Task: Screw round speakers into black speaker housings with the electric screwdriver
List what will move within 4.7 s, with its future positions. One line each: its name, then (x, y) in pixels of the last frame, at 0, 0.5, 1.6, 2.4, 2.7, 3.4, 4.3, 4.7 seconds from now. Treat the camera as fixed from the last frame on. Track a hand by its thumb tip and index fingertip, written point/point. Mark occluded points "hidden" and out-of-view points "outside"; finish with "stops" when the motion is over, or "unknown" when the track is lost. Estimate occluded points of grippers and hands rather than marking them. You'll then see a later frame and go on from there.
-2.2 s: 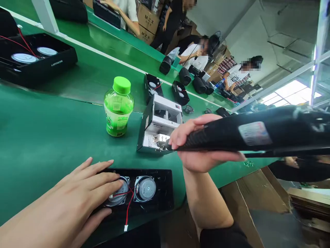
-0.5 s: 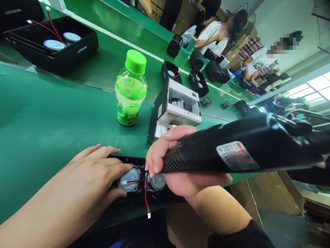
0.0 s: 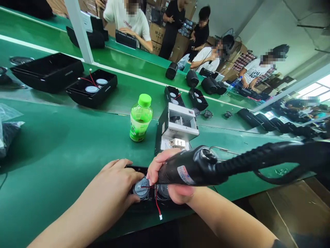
black electric screwdriver: (186, 169) (256, 167) (222, 196) (188, 195) (192, 225) (253, 197) (217, 145) (168, 152)
left hand: (133, 197)/(140, 192) (128, 193)/(144, 182) (133, 197)/(143, 185) (137, 197)/(143, 188) (137, 199)/(143, 188) (136, 196)/(144, 183) (135, 211)/(125, 161) (140, 215)/(127, 162)
right hand: (189, 195)/(154, 162) (275, 200)/(209, 144) (235, 184)/(212, 176) (185, 190)/(166, 178) (179, 210)/(153, 207) (313, 240)/(215, 159) (278, 121)/(217, 119) (212, 156)/(148, 143)

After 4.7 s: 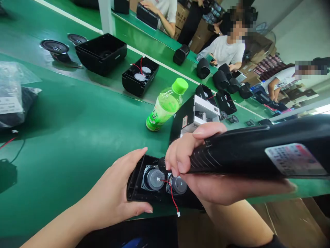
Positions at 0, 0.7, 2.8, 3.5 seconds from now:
black electric screwdriver: (253, 153) (216, 150) hidden (203, 232)

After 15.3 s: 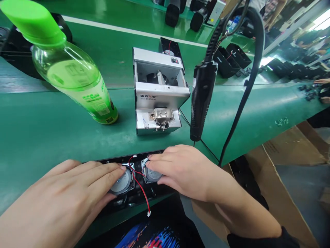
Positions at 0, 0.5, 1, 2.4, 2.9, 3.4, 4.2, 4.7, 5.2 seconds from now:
black electric screwdriver: (202, 100) (202, 100) (202, 100) (202, 100) (218, 107) hidden hidden hidden hidden
black speaker housing: (135, 180) (136, 183) (133, 189) (136, 185) (130, 180) (130, 180) (124, 180) (121, 181) (120, 182)
round silver speaker: (152, 170) (152, 170) (152, 170) (150, 177) (150, 177) (150, 177) (148, 173) stops
right hand: (154, 181)/(147, 168) (153, 181)/(149, 170) (154, 181)/(148, 168) (177, 157)/(173, 139) (212, 106)/(199, 102) unknown

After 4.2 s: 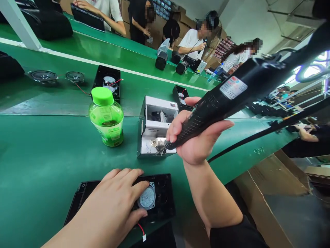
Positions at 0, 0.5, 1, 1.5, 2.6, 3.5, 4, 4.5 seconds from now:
black electric screwdriver: (217, 107) (260, 134) (224, 158) (206, 159) (204, 189) (225, 117) (223, 218) (207, 219)
left hand: (136, 207)/(147, 187) (137, 204)/(146, 188) (134, 200)/(142, 189) (138, 199)/(143, 193) (142, 202)/(144, 195) (138, 201)/(146, 189) (137, 201)/(145, 191) (139, 201)/(144, 191)

